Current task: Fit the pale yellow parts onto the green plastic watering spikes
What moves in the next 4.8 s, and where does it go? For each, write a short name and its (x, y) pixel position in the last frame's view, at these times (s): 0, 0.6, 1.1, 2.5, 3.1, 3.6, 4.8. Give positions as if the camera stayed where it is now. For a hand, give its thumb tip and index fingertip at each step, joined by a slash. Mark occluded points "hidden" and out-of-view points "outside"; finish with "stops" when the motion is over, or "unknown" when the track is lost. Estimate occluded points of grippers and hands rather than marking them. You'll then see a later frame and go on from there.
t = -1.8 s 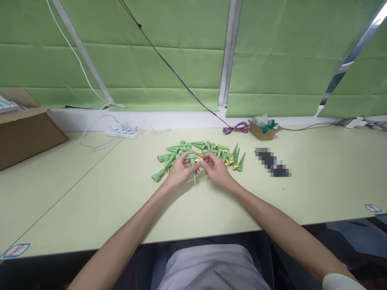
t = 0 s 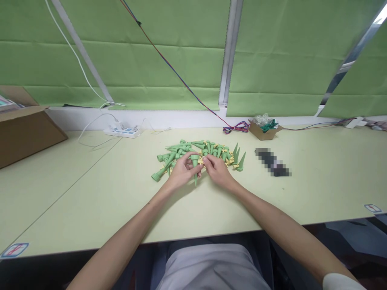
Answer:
green plastic watering spike: (195, 165) (195, 165) (195, 165) (196, 161) (200, 165) (233, 160) (231, 164)
pale yellow valve: (201, 161) (200, 161) hidden (192, 154) (202, 157) (232, 151) hidden
left hand: (207, 165)/(202, 156) (206, 164)/(202, 157) (205, 166)/(202, 155) (196, 155)/(194, 157) (196, 153)/(200, 163) (198, 156)/(203, 167) (204, 168)/(203, 173)

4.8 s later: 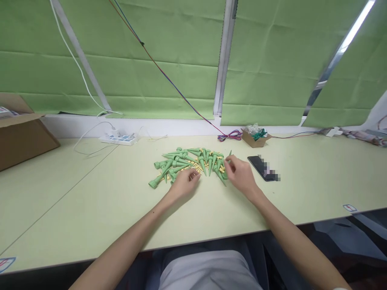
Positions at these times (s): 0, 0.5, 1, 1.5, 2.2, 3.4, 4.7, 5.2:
green plastic watering spike: hidden hidden hidden hidden (189, 166) (193, 173) (195, 178) (196, 182)
left hand: (200, 175)/(199, 180) (194, 178)/(195, 182) (196, 179)/(197, 183) (197, 179)/(198, 183) (189, 164)/(185, 160) (194, 166)/(191, 162) (197, 177)/(196, 170) (187, 173)/(187, 168)
right hand: (224, 163)/(223, 164) (206, 174)/(201, 170) (208, 175)/(204, 170) (205, 176)/(202, 169) (190, 181)/(190, 181) (199, 167)/(198, 170) (203, 171)/(200, 168) (202, 173)/(199, 168)

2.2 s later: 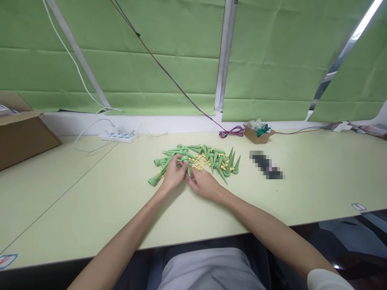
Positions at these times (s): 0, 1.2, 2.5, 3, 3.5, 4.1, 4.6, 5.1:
green plastic watering spike: (187, 164) (191, 171) (194, 177) (195, 182) stops
left hand: (189, 161)/(185, 157) (194, 164)/(191, 160) (197, 174)/(196, 168) (188, 170)/(188, 165) (188, 171)/(189, 169) (191, 173)/(194, 169) (185, 176)/(193, 174) (185, 173)/(190, 175)
right hand: (191, 178)/(191, 179) (199, 164)/(199, 168) (204, 168)/(200, 166) (203, 171)/(200, 165) (205, 170)/(199, 168) (200, 167)/(198, 170) stops

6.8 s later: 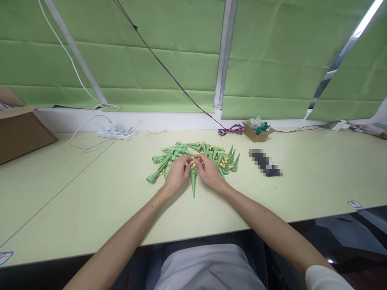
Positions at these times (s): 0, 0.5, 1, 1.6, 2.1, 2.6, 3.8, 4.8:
left hand: (191, 162)/(194, 163) (193, 158)/(193, 165) (195, 158)/(193, 167) (190, 162)/(190, 165) (192, 165)/(194, 167) (195, 169)/(194, 175) (192, 163)/(191, 169) (191, 160)/(190, 165)
right hand: (196, 160)/(193, 160) (195, 161)/(193, 161) (194, 161)/(193, 163) (198, 158)/(198, 163) (198, 159)/(198, 164) (197, 159)/(198, 164) (196, 160)/(196, 164) (194, 164)/(196, 169)

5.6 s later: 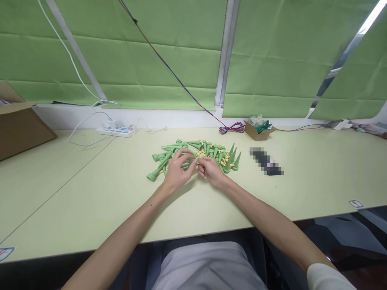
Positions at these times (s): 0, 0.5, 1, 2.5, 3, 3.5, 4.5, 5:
green plastic watering spike: (193, 164) (195, 156) (192, 162) (196, 158) (198, 165) (195, 159) (197, 163) (194, 159)
left hand: (196, 160)/(196, 161) (191, 154)/(189, 151) (193, 152)/(194, 164) (195, 154)/(193, 162) (201, 160)/(194, 169) (196, 164)/(197, 158) (200, 160)/(196, 167) (195, 163)/(197, 160)
right hand: (194, 160)/(200, 164) (199, 153)/(204, 160) (197, 154)/(199, 162) (203, 151)/(203, 159) (201, 153)/(202, 161) stops

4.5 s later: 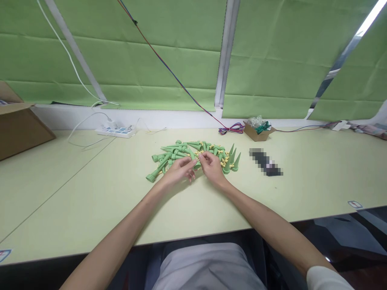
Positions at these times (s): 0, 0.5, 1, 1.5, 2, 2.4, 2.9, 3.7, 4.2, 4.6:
green plastic watering spike: (197, 164) (194, 160) (192, 157) (192, 163) (194, 163) (194, 161) (194, 160) (192, 159) (194, 159) (196, 158)
left hand: (200, 161)/(195, 168) (195, 163)/(197, 161) (194, 160)/(192, 155) (196, 155)/(194, 167) (201, 166)/(194, 165) (197, 165)/(195, 160) (194, 157)/(190, 164) (197, 163)/(194, 161) (197, 164)/(195, 158) (194, 156)/(190, 159)

